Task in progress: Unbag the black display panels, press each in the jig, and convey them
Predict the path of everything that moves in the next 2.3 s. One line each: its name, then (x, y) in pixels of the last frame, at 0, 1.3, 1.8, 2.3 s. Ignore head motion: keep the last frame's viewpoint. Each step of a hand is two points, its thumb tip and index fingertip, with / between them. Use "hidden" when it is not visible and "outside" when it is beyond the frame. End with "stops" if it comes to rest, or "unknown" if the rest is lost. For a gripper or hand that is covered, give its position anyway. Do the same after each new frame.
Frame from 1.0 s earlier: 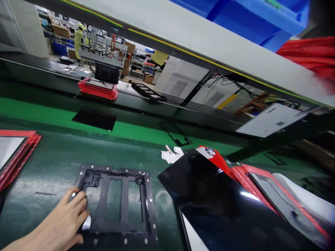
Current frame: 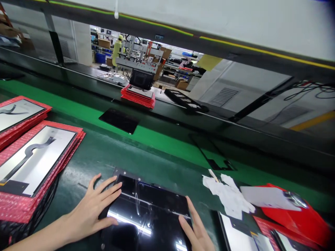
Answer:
black display panel: (149, 218) (140, 224) (137, 219) (139, 224)
black slotted jig: (148, 216) (148, 216) (143, 220) (144, 222)
left hand: (114, 217)/(123, 191) (117, 202)/(121, 179) (118, 202)/(123, 176) (107, 223)/(114, 192)
right hand: (184, 212)/(188, 197) (192, 218)/(180, 201) (190, 221)/(177, 202) outside/(188, 225)

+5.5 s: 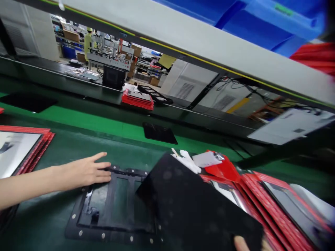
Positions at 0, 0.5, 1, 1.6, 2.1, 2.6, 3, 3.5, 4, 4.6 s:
black display panel: hidden (125, 199) (124, 197) (124, 196) (126, 200) (126, 202) (116, 207) (117, 204) (113, 199) (115, 195)
left hand: (91, 174)/(112, 181) (88, 208)/(97, 179) (87, 203)/(96, 177) (87, 204)/(96, 177) (85, 195)/(96, 177) (88, 208)/(98, 180) (98, 186)/(101, 165) unknown

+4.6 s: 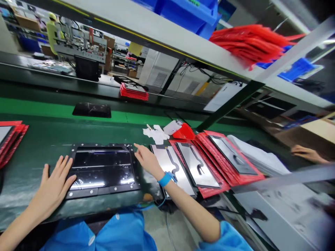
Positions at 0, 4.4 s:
left hand: (74, 180)/(72, 160) (9, 133)/(29, 129)
right hand: (136, 155)/(131, 147) (89, 114)/(89, 114)

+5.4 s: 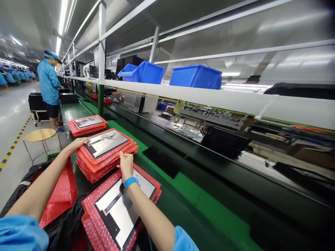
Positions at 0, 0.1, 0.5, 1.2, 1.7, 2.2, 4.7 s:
stack of display panels: (106, 142) (106, 143) (112, 150) (168, 193) outside outside outside
bunch of red bubble bags: (106, 150) (106, 150) (110, 158) (165, 191) outside outside outside
left hand: (90, 137)/(89, 137) (90, 135)/(89, 136) (96, 150)/(94, 147) (158, 193)/(151, 173) (229, 240)/(222, 218) (300, 250)/(270, 226) outside/(315, 248)
right hand: (120, 151)/(120, 152) (119, 151)/(119, 154) (121, 150)/(120, 151) outside/(211, 209) outside outside outside

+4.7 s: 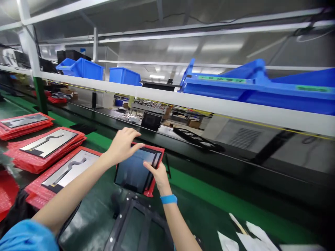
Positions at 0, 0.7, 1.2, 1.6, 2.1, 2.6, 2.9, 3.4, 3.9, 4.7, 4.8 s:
stack of display panels: (136, 169) (137, 168) (139, 165) (138, 164) (134, 163) (122, 159) stops
bunch of red bubble bags: (149, 157) (128, 93) (78, 174) (35, 244) hidden hidden hidden hidden hidden hidden hidden
left hand: (140, 144)/(139, 138) (121, 66)/(121, 62) unknown
right hand: (144, 162)/(147, 158) (145, 164)/(148, 161) (145, 162)/(148, 158) (146, 162)/(149, 160) (140, 172)/(148, 168) (130, 181)/(130, 174) (138, 163)/(136, 163) (140, 169)/(139, 171) (141, 168)/(140, 170) (146, 168)/(145, 170) (146, 166)/(145, 168)

